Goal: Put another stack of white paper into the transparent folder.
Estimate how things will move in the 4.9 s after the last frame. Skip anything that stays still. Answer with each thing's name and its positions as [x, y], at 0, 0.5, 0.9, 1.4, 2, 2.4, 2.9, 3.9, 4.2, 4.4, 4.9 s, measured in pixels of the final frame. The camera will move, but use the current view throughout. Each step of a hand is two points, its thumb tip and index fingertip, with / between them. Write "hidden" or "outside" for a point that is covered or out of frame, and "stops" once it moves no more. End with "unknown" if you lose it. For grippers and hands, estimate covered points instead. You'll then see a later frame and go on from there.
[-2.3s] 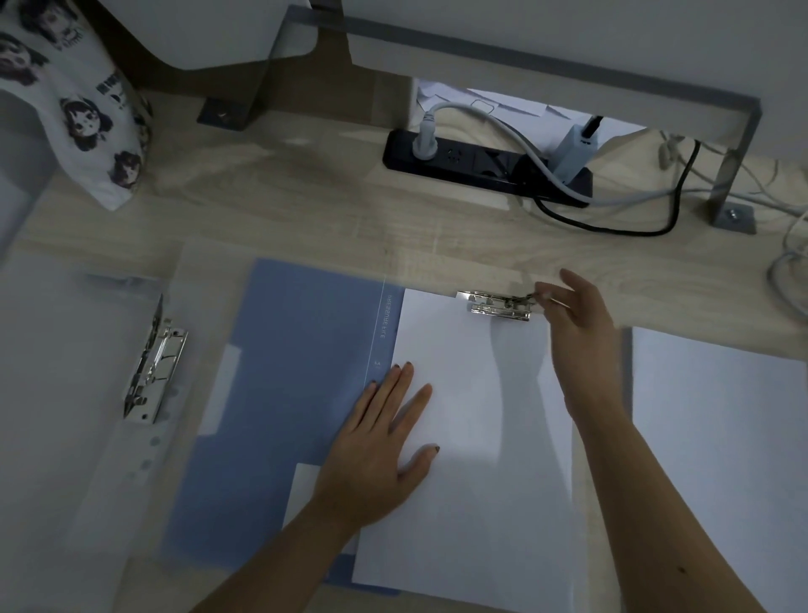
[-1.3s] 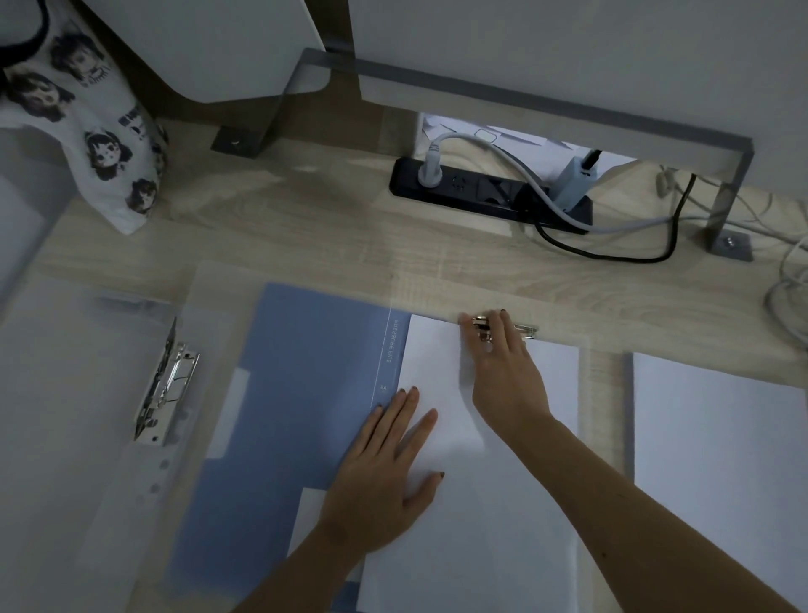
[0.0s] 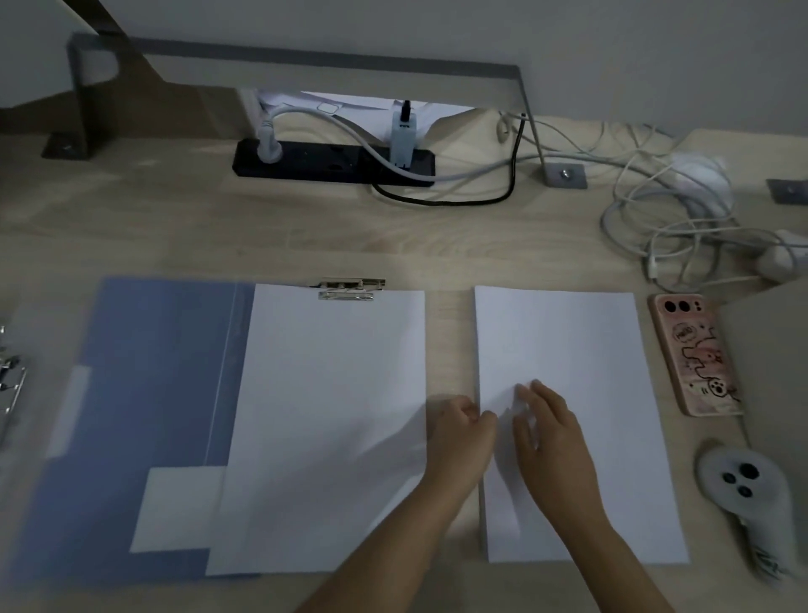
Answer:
stack of white paper: [574, 417] [587, 424] [588, 426] [588, 427] [566, 419] [329, 383] [90, 430] [88, 425] [86, 428] [93, 425] [107, 424]
left hand: [490, 412]/[492, 405] [517, 418]/[530, 399] [520, 425]/[519, 388] [505, 417]/[499, 389] [501, 408]/[496, 390] [253, 378]/[263, 348] outside outside outside outside outside
right hand: [514, 415]/[518, 388] [514, 405]/[519, 379] [523, 405]/[516, 384] [525, 406]/[521, 391] [580, 398]/[602, 365] [424, 412]/[412, 380] [183, 452]/[173, 422] [152, 453]/[161, 424] [154, 454]/[153, 429] [157, 451]/[162, 427] [159, 451]/[176, 422]

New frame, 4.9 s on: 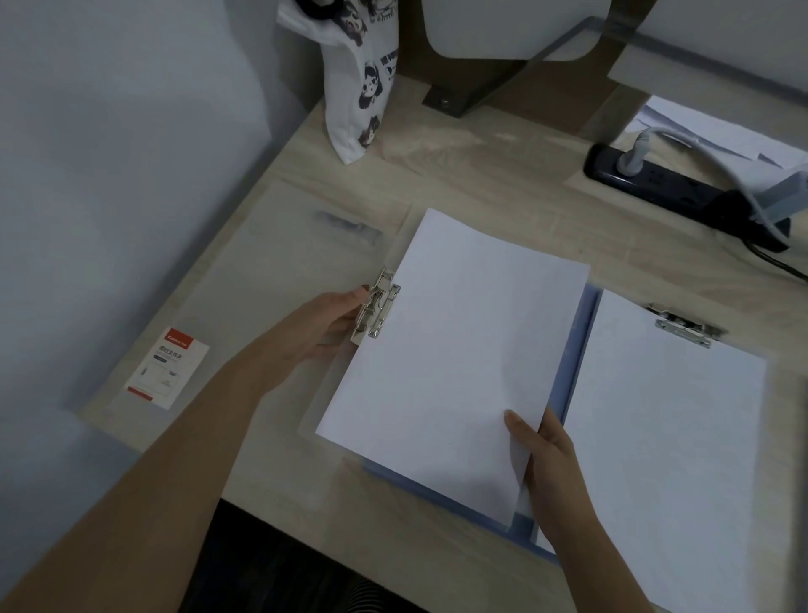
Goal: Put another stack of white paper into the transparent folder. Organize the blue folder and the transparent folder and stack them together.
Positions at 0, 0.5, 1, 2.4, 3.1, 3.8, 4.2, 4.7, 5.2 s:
blue folder: [566, 367] [566, 367] [566, 367] [566, 367] [525, 397] outside [712, 481] [658, 454] [564, 417]
transparent clip folder: [545, 404] [546, 402] [546, 403] [668, 464] [643, 448] hidden hidden hidden hidden
stack of white paper: [454, 364] [453, 365] [454, 364] [661, 453] [652, 447] hidden hidden hidden hidden
left hand: [372, 288]/[385, 309] [365, 323]/[373, 338] [360, 326]/[366, 337] [589, 441]/[565, 393] [479, 338]/[449, 336] [680, 405]/[684, 421] [596, 437]/[564, 387] [562, 409]/[530, 358] [293, 343]/[247, 300]
right hand: [509, 410]/[509, 387] [508, 411]/[510, 386] [506, 410]/[511, 384] [751, 504]/[778, 466] [681, 479]/[729, 433] outside [796, 514]/[761, 487] [710, 492]/[727, 489] [570, 408]/[573, 368]

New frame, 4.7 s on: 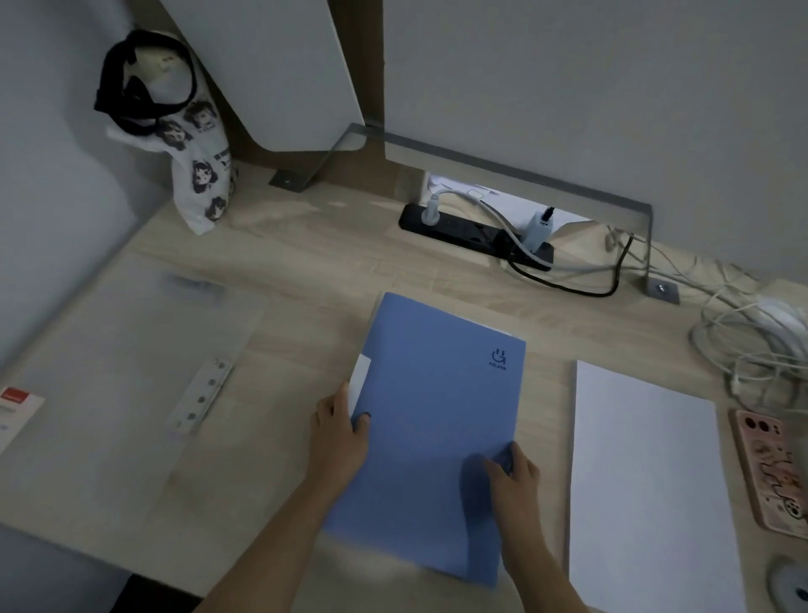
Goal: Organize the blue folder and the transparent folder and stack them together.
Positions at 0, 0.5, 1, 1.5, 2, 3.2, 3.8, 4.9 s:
blue folder: [429, 432] [360, 415] [360, 415] [360, 415] [360, 415] [237, 360] stops
transparent clip folder: hidden hidden hidden hidden hidden [305, 266] [320, 272] hidden
transparent clip folder: [111, 398] [111, 398] [144, 398] [127, 353] [438, 387] [449, 425] [455, 416] [374, 402]
left hand: [364, 410]/[341, 373] [126, 386]/[82, 353] [59, 359]/[26, 400] outside [322, 369]/[348, 373] [326, 401]/[308, 368] [411, 402]/[402, 380] [195, 355]/[204, 360]
right hand: [485, 460]/[494, 455] [339, 401]/[345, 370] [181, 413]/[202, 401] [191, 381]/[203, 353] [510, 454]/[510, 422] [515, 474]/[524, 446] [575, 452]/[550, 417] [386, 417]/[395, 386]

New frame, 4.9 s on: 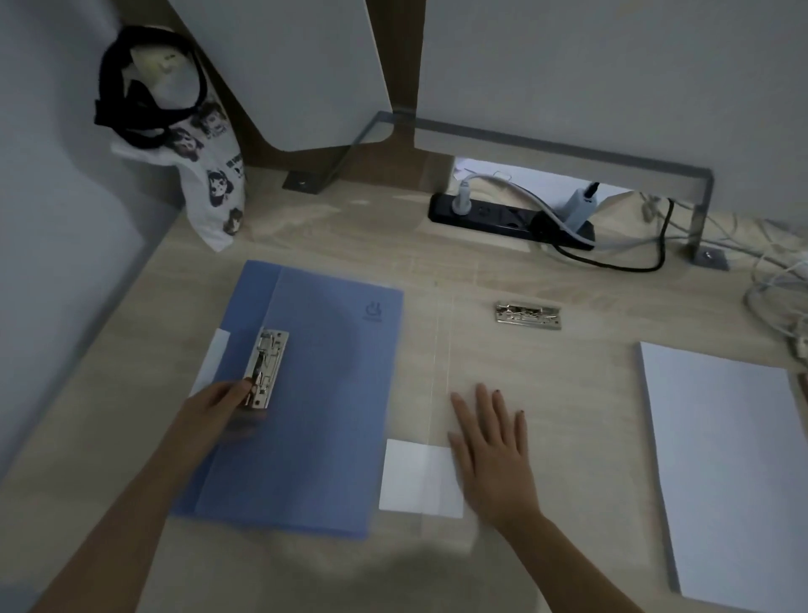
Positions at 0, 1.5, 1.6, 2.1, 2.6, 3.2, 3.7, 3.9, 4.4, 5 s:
left hand: [246, 386]/[255, 391] [241, 370]/[263, 379] [248, 344]/[272, 359] [282, 297]/[274, 313] [493, 353]/[477, 334] [493, 354]/[479, 324] [489, 359]/[478, 326] [489, 360]/[478, 326] [637, 428]/[631, 400] [693, 446]/[704, 446]
right hand: [459, 428]/[460, 392] [462, 436]/[463, 396] [462, 435]/[464, 394] [461, 435]/[462, 395] [527, 339]/[532, 326] [514, 323]/[507, 305] [577, 302]/[575, 299] [605, 314]/[599, 304] [712, 460]/[700, 436] [708, 453]/[693, 437]

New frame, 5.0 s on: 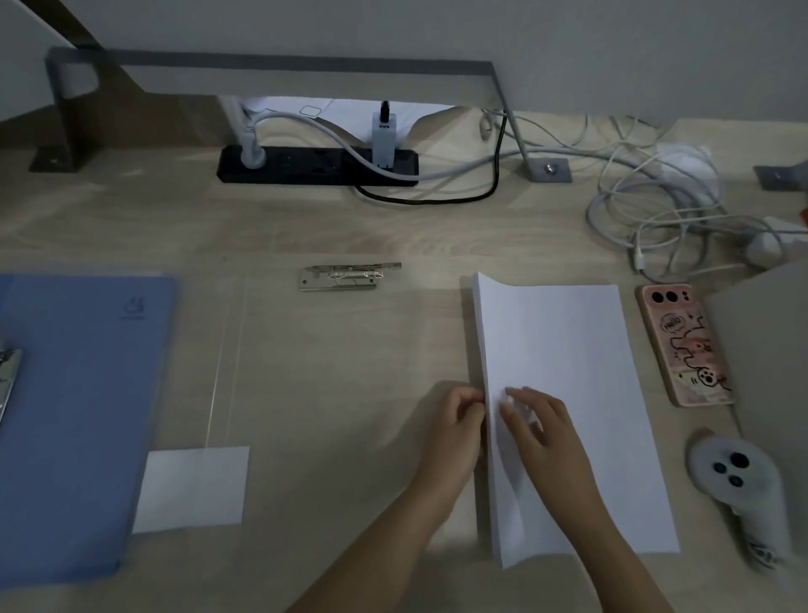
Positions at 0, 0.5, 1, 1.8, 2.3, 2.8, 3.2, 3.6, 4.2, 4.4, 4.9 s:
stack of white paper: [571, 415] [583, 414] [584, 413] [586, 411] [585, 413] [558, 412] [384, 415] [343, 423] [335, 405] stops
left hand: [486, 401]/[499, 398] [532, 411]/[524, 391] [528, 415]/[521, 393] [500, 408]/[496, 393] [521, 402]/[509, 380] [484, 402]/[494, 378] [292, 425]/[294, 393] [248, 420]/[251, 430] [240, 396]/[242, 408] [245, 398]/[241, 408] [250, 400]/[243, 407]
right hand: [499, 406]/[500, 386] [532, 399]/[516, 388] [534, 408]/[516, 388] [531, 410]/[524, 391] [528, 407]/[517, 392] [573, 402]/[595, 370] [460, 390]/[456, 417] [409, 397]/[403, 414] [407, 369]/[397, 370] [409, 367]/[401, 372] [413, 366]/[405, 373]

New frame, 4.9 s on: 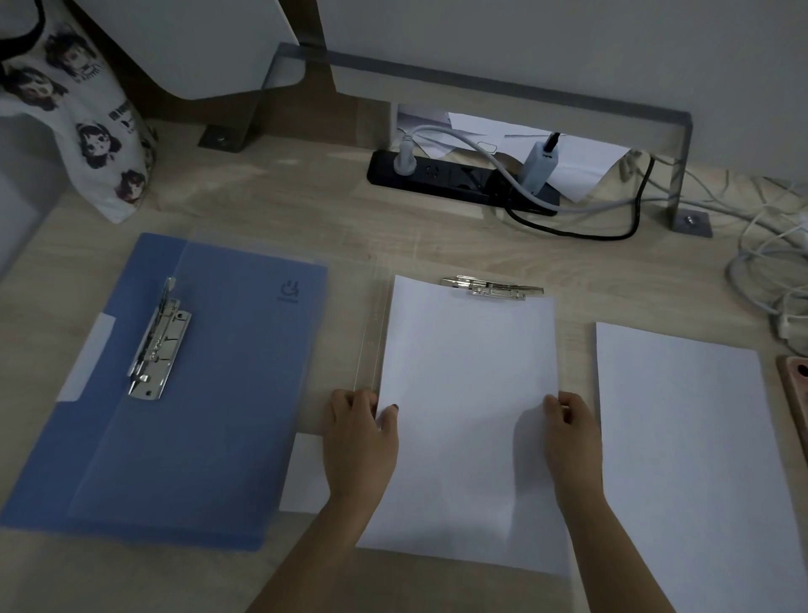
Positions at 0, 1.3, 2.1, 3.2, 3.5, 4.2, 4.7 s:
stack of white paper: [698, 465] [698, 465] [698, 465] [698, 465] [698, 465] [700, 477] [733, 466]
left hand: [388, 398]/[377, 403] [428, 418]/[417, 366] [429, 418]/[418, 369] [421, 414]/[412, 369] [599, 455]/[584, 407] [647, 486]/[602, 423] [645, 416]/[650, 397]
right hand: [553, 395]/[540, 400] [534, 304]/[543, 284] [481, 299]/[463, 259] [583, 379]/[585, 360] [737, 475]/[753, 449] [772, 464]/[761, 464] outside

